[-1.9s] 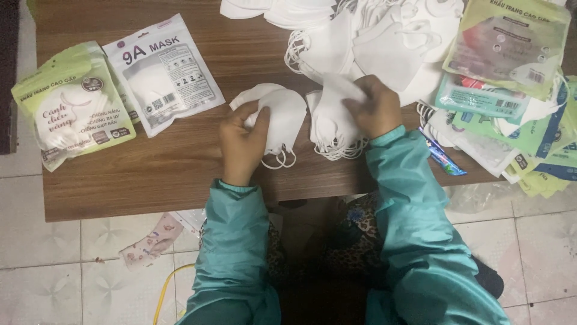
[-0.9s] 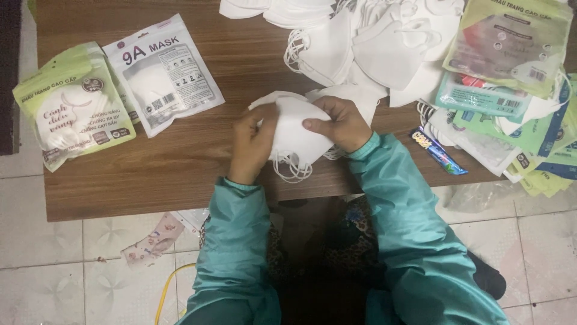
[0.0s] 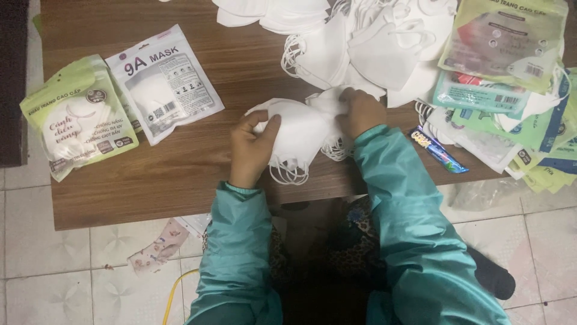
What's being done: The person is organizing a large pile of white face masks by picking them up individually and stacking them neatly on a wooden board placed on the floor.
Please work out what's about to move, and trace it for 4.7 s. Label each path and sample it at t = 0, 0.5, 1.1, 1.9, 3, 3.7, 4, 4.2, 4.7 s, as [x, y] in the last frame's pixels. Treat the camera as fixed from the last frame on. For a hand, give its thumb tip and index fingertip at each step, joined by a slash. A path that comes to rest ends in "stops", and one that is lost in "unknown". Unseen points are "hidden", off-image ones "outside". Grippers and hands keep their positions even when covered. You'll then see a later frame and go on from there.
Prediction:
stack of white face masks: [290, 129] [296, 123] [291, 127] [296, 132] [246, 102] [246, 101] [247, 102] [246, 102] [282, 124]
white face mask: [334, 107] [351, 102] [309, 125] [303, 133] hidden hidden hidden hidden hidden
white face mask: hidden hidden hidden hidden hidden [306, 114] [305, 116] [307, 112] [297, 131]
left hand: [276, 118]/[277, 116] [284, 107]/[284, 107] [278, 113]/[281, 107] [281, 117]/[287, 111] [211, 106]/[216, 93] [213, 105]/[216, 94] [215, 106]/[217, 95] [214, 105]/[218, 94] [262, 115]/[266, 108]
right hand: [343, 116]/[343, 99] [366, 99]/[369, 88] [318, 119]/[318, 115] [308, 128]/[310, 123] [308, 107]/[310, 96] [313, 120]/[320, 97] [316, 120]/[319, 102] [322, 101]/[327, 92] [310, 120]/[313, 111]

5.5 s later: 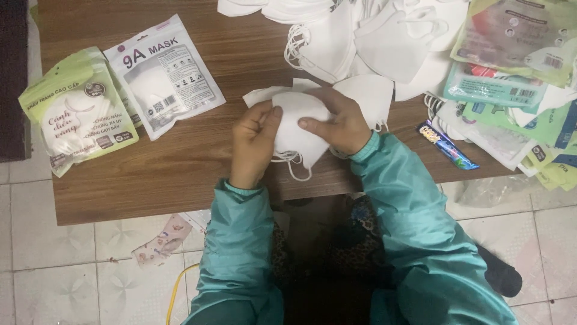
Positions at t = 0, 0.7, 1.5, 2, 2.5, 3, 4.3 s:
stack of white face masks: [296, 125] [261, 103] [261, 108] [288, 123] [223, 90] [224, 88] [287, 105]
small bundle of white face masks: [291, 125] [291, 125] [291, 125] [287, 119] [282, 114] [284, 128] [354, 105]
white face mask: hidden [315, 105] [318, 102] [300, 132] hidden hidden hidden
left hand: [276, 111]/[280, 102] [245, 107]/[253, 94] [256, 104]/[256, 98] [275, 110]/[279, 111] [193, 95]/[204, 91] [193, 94]/[202, 90] [268, 96]/[275, 99]
right hand: [295, 123]/[306, 93] [324, 99]/[331, 86] [337, 87]/[336, 80] [306, 116]/[306, 109] [285, 114]/[290, 83] [275, 124]/[279, 97] [361, 95]/[363, 80]

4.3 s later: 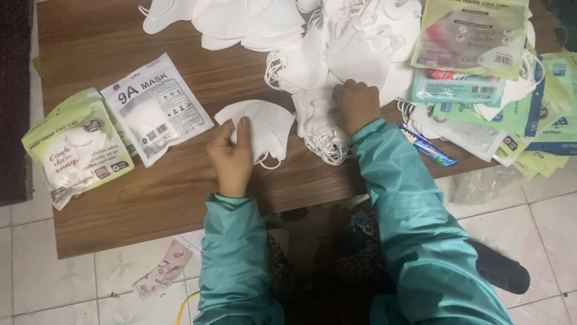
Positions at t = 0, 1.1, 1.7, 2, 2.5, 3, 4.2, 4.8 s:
stack of white face masks: [260, 126] [269, 137] [254, 125] [244, 126] [251, 128] [251, 131] [269, 140] [256, 132]
white face mask: [325, 107] [291, 150] [264, 130] hidden hidden hidden hidden hidden
white face mask: hidden hidden hidden hidden [324, 118] [314, 118] [289, 153] hidden
left hand: [241, 120]/[248, 122] [258, 130]/[268, 129] [226, 125]/[239, 124] [215, 126]/[229, 124] [230, 125]/[241, 122] [233, 125]/[242, 124] [265, 134]/[272, 132] [235, 125]/[244, 122]
right hand: [336, 111]/[336, 96] [284, 129]/[287, 120] [278, 153]/[279, 136] [306, 121]/[302, 114] [324, 124]/[331, 92] [322, 111]/[319, 99] [278, 139]/[281, 131] [320, 120]/[320, 96]

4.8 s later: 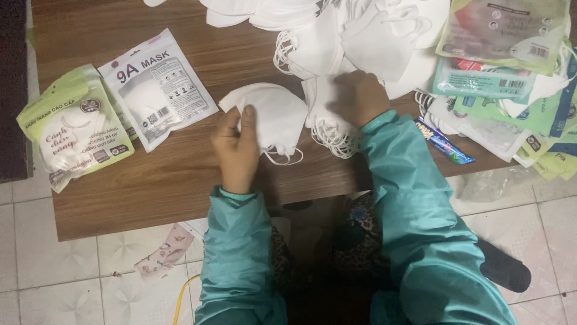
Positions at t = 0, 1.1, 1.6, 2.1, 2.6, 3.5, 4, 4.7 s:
stack of white face masks: [269, 116] [273, 117] [278, 124] [275, 126] [290, 135] stops
white face mask: [328, 101] [328, 99] [332, 90] [307, 137] [300, 138] hidden hidden hidden
left hand: [247, 107]/[256, 105] [257, 109]/[263, 106] [253, 116]/[250, 94] [257, 110]/[267, 107] [277, 117]/[280, 118] [277, 118]/[279, 122] [278, 118]/[281, 120] [276, 120]/[277, 113]
right hand: [334, 107]/[335, 82] [333, 103]/[338, 77] [334, 90]/[336, 67] [300, 135]/[297, 113] [290, 135]/[295, 118] [329, 111]/[340, 82] [337, 103]/[341, 79] [341, 69]/[343, 65]

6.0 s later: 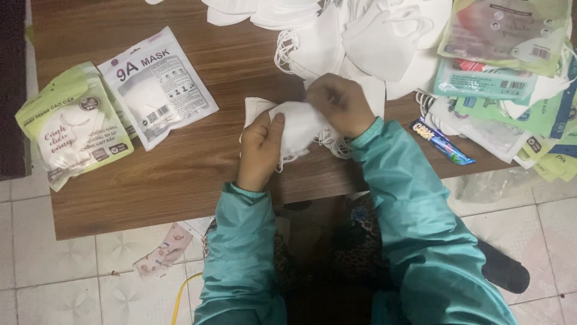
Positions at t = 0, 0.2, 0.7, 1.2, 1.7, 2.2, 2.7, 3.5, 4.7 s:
stack of white face masks: [292, 128] [291, 126] [291, 126] [279, 123] [277, 124] [289, 127] [289, 127] [289, 128] [283, 121]
white face mask: hidden [327, 97] [329, 99] [326, 93] [311, 113] [302, 129] [295, 127] [292, 128] hidden
left hand: [276, 115]/[286, 114] [274, 114]/[283, 109] [272, 115]/[282, 108] [258, 112]/[266, 104] [260, 110]/[267, 105] [258, 109]/[279, 112] [255, 111]/[269, 117] [259, 108]/[280, 116] [269, 115]/[273, 103]
right hand: [309, 98]/[309, 93] [327, 107]/[333, 80] [325, 113]/[336, 77] [345, 77]/[345, 67] [315, 91]/[314, 76] [300, 103]/[298, 92] [298, 104]/[293, 96] [298, 100]/[293, 93] [329, 115]/[334, 76]

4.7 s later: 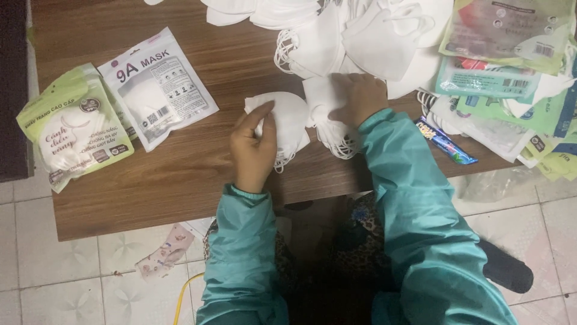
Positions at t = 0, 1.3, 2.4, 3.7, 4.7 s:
white face mask: [326, 101] [331, 109] [339, 116] [327, 147] [298, 126]
right hand: [329, 116]/[334, 77] [319, 103]/[317, 89] [330, 115]/[339, 88] [335, 128]/[326, 122] [315, 101]/[317, 92]

